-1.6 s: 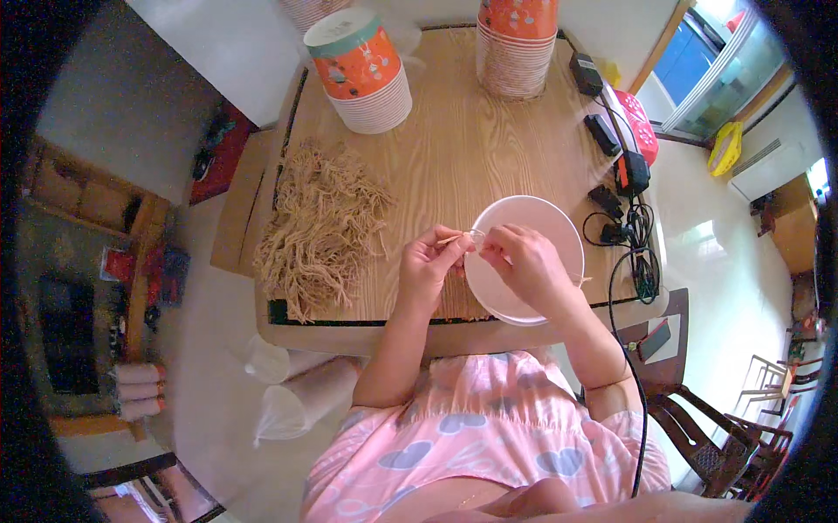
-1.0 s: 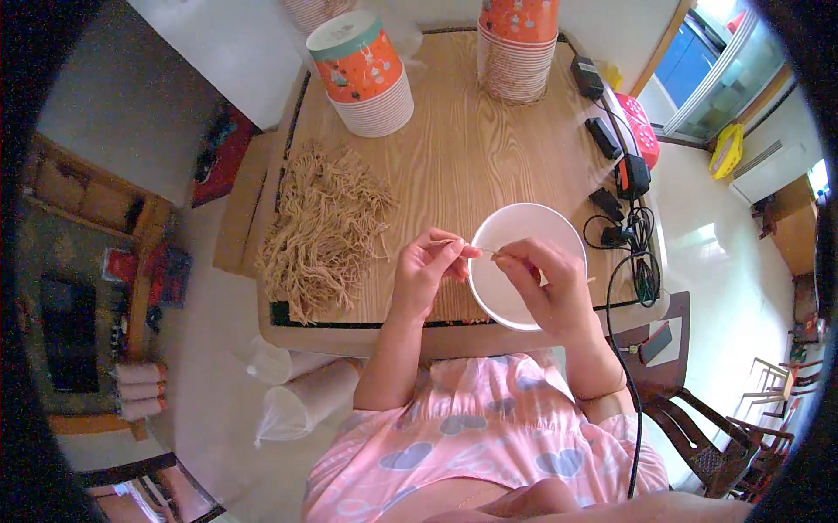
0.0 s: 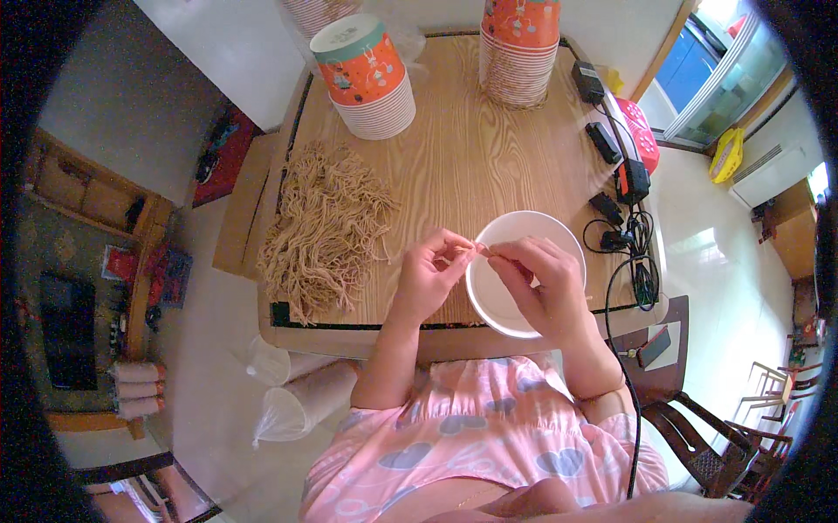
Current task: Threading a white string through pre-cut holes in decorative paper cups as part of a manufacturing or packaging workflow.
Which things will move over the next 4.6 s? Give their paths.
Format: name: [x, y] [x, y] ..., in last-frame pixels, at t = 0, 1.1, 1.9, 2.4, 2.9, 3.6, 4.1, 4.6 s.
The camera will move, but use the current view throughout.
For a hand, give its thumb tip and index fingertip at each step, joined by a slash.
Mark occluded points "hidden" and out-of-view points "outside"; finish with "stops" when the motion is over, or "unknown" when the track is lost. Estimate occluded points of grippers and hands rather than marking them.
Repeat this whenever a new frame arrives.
orange paper cup with white inside: [525, 273] [525, 271] [534, 267] [535, 260] [535, 260] [526, 259] [521, 258] [502, 242]
piece of beige string: [479, 251] [489, 235] [490, 212] [525, 253] [524, 245] [492, 219] [505, 208] [485, 183]
left hand: [470, 250]/[469, 248] [482, 224]/[481, 226] [494, 226]/[488, 221] [478, 219]/[476, 220] [474, 216]/[474, 215] [475, 209]/[477, 208] [486, 203]/[481, 201] [478, 184]/[472, 181]
right hand: [498, 269]/[497, 258] [506, 251]/[500, 240] [498, 213]/[486, 202] [605, 197]/[601, 169] [602, 141]/[593, 116] [505, 215]/[504, 226] [514, 242]/[506, 233] [499, 184]/[500, 204]

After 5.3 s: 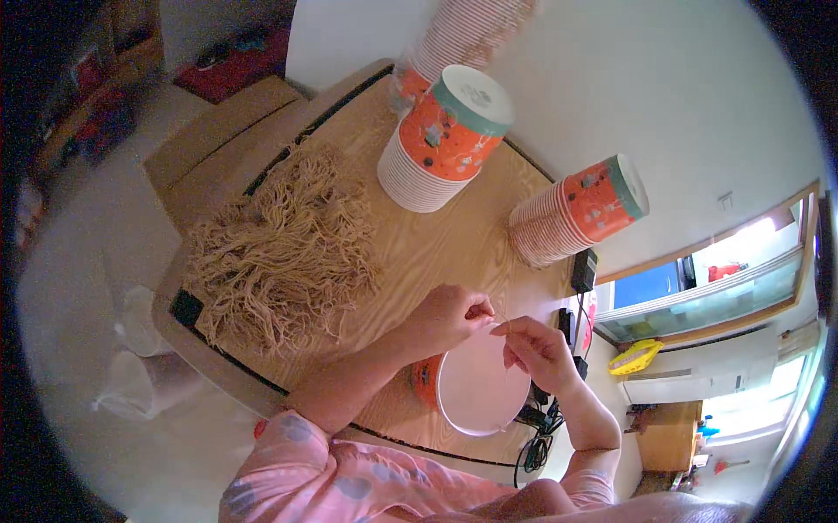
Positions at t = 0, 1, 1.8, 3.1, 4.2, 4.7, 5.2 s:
orange paper cup with white inside: [475, 379] [491, 359] [463, 389] [437, 460] [432, 467] [432, 464] [439, 463]
piece of beige string: [499, 335] [508, 301] [471, 332] [428, 397] [396, 452] [396, 458] [396, 437]
left hand: [491, 320]/[487, 315] [492, 308]/[490, 311] [490, 311]/[488, 316] [442, 362]/[451, 355] [436, 402]/[442, 400] [437, 398]/[442, 395] [440, 396]/[444, 391]
right hand: [513, 334]/[496, 334] [514, 296]/[502, 292] [474, 325]/[471, 320] [461, 380]/[454, 385] [467, 383]/[464, 378] [456, 392]/[457, 386] [461, 384]/[457, 383]

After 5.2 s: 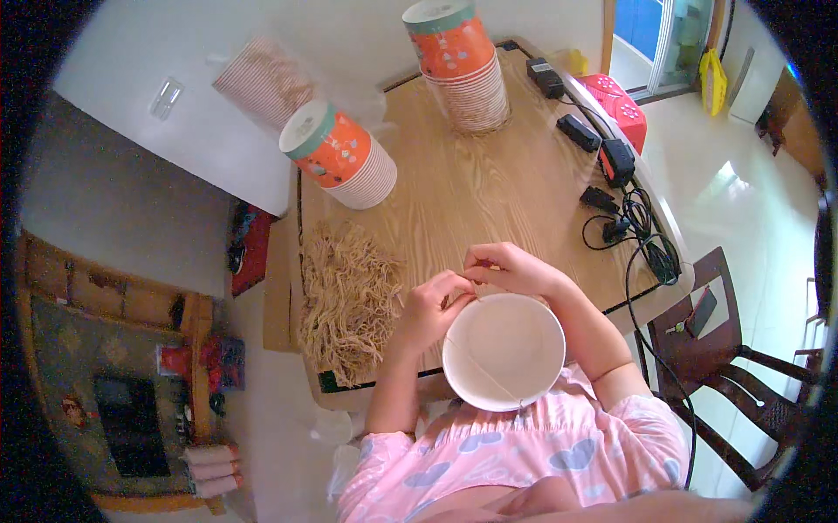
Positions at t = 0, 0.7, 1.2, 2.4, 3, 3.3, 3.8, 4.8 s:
piece of beige string: [460, 353] [454, 347] [464, 304] [481, 336] [485, 337] stops
left hand: [471, 297]/[468, 292] [460, 285]/[461, 287] [461, 281]/[465, 283] [464, 292]/[465, 291] stops
right hand: [471, 276]/[474, 277] [482, 280]/[485, 277] [476, 292]/[481, 285] [487, 293]/[487, 291] [476, 302]/[485, 295] [475, 301]/[484, 288] [476, 302]/[477, 294] [476, 299]/[476, 294]

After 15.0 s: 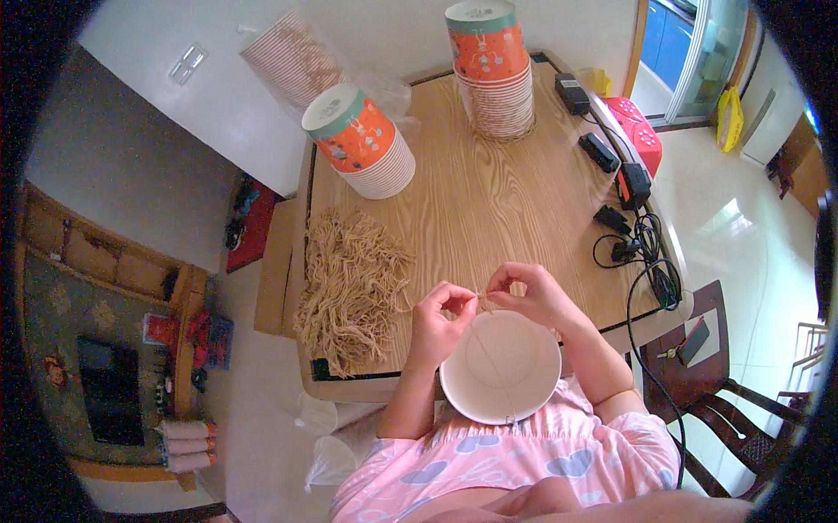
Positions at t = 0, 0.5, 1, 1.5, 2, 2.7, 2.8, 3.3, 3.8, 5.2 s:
piece of beige string: [483, 346] [483, 347] [483, 348] [482, 348] [480, 341] [463, 325] [459, 344] [463, 360] [461, 358] [470, 369]
left hand: [473, 300]/[471, 299] [472, 301]/[469, 299] [474, 303]/[471, 303] [472, 302]/[470, 303] [464, 293]/[463, 284] [480, 286]/[480, 275] [491, 293]/[490, 285] [488, 297]/[487, 301] [483, 298]/[481, 304] [482, 303]/[481, 308]
right hand: [491, 298]/[492, 294] [490, 301]/[493, 297] [491, 298]/[494, 294] [498, 287]/[499, 283] [495, 280]/[494, 280] [492, 281]/[491, 277] [491, 286]/[491, 279] [522, 258]/[518, 246] [498, 286]/[502, 287] [519, 263]/[530, 277]

